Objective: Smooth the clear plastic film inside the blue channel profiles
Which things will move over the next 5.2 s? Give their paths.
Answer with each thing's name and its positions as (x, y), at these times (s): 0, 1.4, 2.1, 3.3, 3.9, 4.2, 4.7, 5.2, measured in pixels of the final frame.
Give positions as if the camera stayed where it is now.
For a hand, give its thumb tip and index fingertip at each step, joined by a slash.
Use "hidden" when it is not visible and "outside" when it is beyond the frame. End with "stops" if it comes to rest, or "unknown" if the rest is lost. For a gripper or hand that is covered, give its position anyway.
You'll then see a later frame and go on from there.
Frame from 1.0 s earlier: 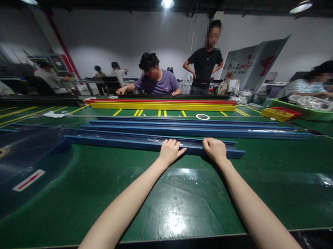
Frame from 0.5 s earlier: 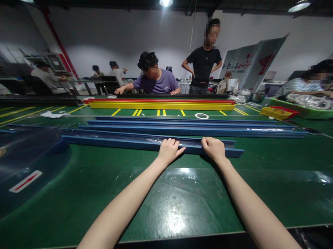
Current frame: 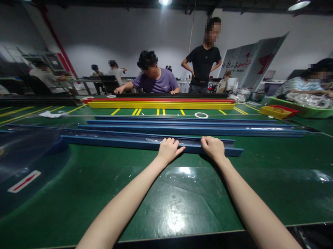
long blue channel profile lined with clear film: (139, 141) (140, 141) (139, 141) (140, 141) (139, 141) (139, 141) (150, 141) (153, 142)
right hand: (203, 138)/(203, 143) (202, 138)/(203, 144) (202, 138)/(203, 144) (196, 137)/(198, 143) (191, 138)/(192, 143) (191, 138)/(193, 143) (204, 139)/(205, 145) (208, 138)/(209, 145)

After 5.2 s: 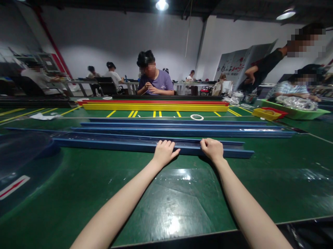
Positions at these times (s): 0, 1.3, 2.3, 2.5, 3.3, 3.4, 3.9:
long blue channel profile lined with clear film: (149, 145) (150, 145) (150, 145) (150, 145) (159, 144) stops
right hand: (203, 140)/(204, 146) (202, 140)/(203, 146) (188, 140)/(190, 145) (188, 140)/(190, 145) (199, 140)/(200, 146) stops

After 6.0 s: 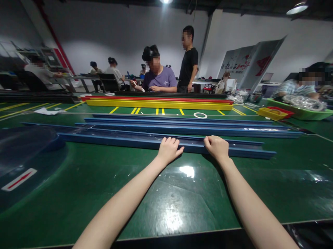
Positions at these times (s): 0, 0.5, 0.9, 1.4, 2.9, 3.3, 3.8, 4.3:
long blue channel profile lined with clear film: (166, 142) (167, 142) (167, 142) (167, 142) (177, 144) stops
right hand: (206, 138)/(208, 144) (192, 138)/(195, 144) (189, 137)/(192, 144) (193, 137)/(194, 142) (205, 138)/(206, 144) stops

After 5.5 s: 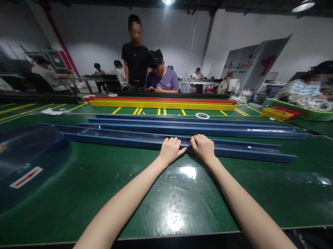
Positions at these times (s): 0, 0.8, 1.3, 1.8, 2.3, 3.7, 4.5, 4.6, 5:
long blue channel profile lined with clear film: (180, 144) (180, 144) (180, 144) (186, 144) (194, 146) stops
right hand: (193, 138)/(195, 144) (191, 139)/(193, 145) (192, 139)/(193, 145) (201, 138)/(202, 145) (210, 139)/(212, 146) stops

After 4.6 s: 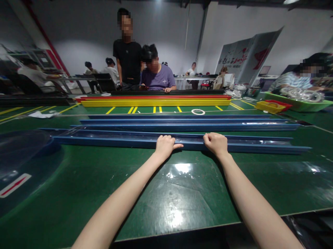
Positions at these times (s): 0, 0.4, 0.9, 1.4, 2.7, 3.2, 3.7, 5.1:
long blue channel profile lined with clear film: (190, 142) (190, 142) (190, 142) (190, 143) (201, 143) (201, 143) (201, 143) (211, 143)
right hand: (206, 135)/(208, 142) (205, 135)/(208, 141) (188, 136)/(190, 141) (186, 135)/(189, 141) (203, 135)/(206, 142) (202, 135)/(206, 142) (187, 136)/(191, 141) (203, 134)/(204, 141)

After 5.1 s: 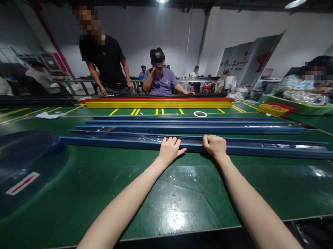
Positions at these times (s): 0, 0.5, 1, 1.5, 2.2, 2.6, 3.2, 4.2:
right hand: (205, 136)/(207, 143) (205, 136)/(207, 143) (205, 136)/(206, 143) (205, 136)/(206, 142) (205, 136)/(206, 142) (205, 136)/(206, 143) (205, 136)/(206, 143) (190, 138)/(193, 143)

